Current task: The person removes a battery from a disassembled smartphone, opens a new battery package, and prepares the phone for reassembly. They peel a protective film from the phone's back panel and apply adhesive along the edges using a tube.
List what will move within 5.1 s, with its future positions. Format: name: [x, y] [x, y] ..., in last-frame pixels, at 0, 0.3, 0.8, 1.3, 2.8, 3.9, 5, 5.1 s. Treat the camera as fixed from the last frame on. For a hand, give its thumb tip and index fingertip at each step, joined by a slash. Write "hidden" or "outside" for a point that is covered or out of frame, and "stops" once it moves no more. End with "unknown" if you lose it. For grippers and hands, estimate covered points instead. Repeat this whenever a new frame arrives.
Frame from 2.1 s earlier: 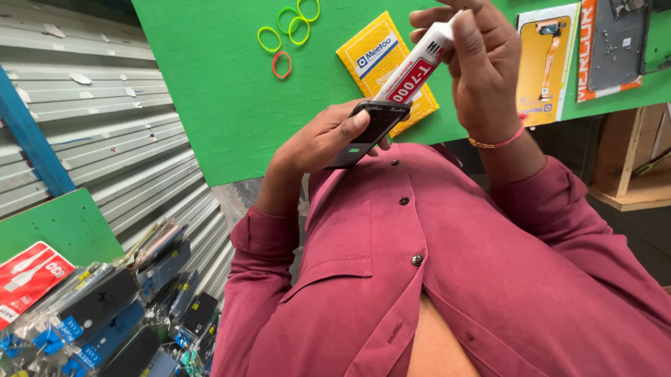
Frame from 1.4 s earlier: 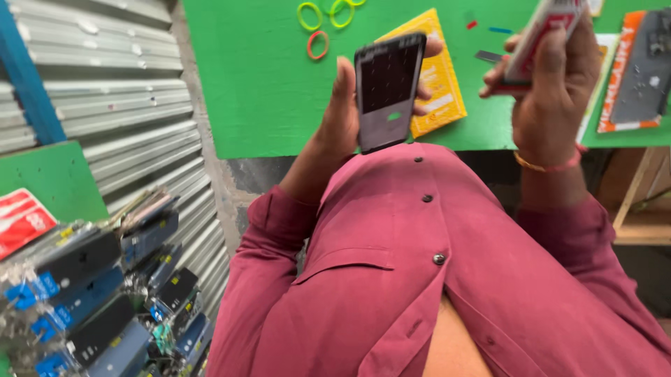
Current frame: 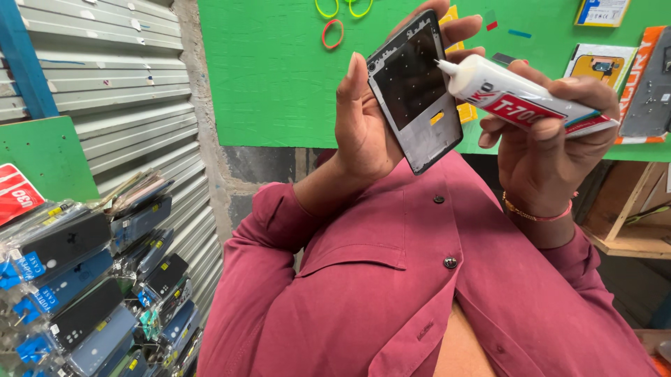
white T-7000 adhesive tube: [524, 101] [508, 96] [505, 94] [503, 94] [481, 109] [471, 116] [466, 120] [465, 121]
right hand: [559, 131]/[557, 93] [520, 134]/[541, 86] [511, 127]/[532, 85] [511, 129]/[532, 89] [491, 136]/[506, 104] [485, 139]/[495, 109] [483, 147]/[490, 118] [482, 149]/[490, 119]

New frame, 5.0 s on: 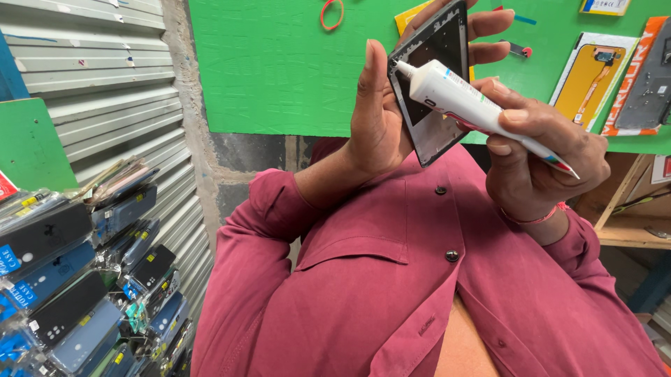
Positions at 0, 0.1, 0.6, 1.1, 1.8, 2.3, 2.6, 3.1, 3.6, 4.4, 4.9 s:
white T-7000 adhesive tube: [481, 113] [480, 114] [485, 110] [477, 116] [477, 118] [477, 118] [476, 119] [475, 121] stops
left hand: [365, 47]/[449, 15] [364, 45]/[449, 16] [364, 45]/[453, 17] [361, 45]/[460, 17] [361, 44]/[458, 15] [362, 42]/[459, 10] [361, 42]/[458, 9] [361, 42]/[462, 17] [360, 40]/[465, 25] [358, 41]/[468, 20] [356, 40]/[464, 26]
right hand: [499, 143]/[507, 112] [498, 144]/[507, 113] [501, 139]/[511, 110] [496, 148]/[504, 114] [495, 147]/[502, 116] [492, 144]/[501, 115] [489, 147]/[500, 118] [488, 147]/[501, 119] [490, 149]/[500, 121] stops

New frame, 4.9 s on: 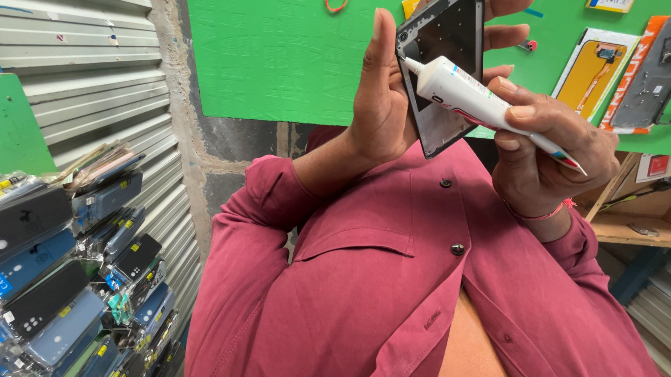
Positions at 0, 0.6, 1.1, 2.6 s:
black smartphone frame: [441, 68] [438, 66] [439, 65] [429, 63]
left hand: [371, 18]/[482, 9] [366, 17]/[478, 0] [366, 15]/[479, 6] [357, 16]/[457, 14]

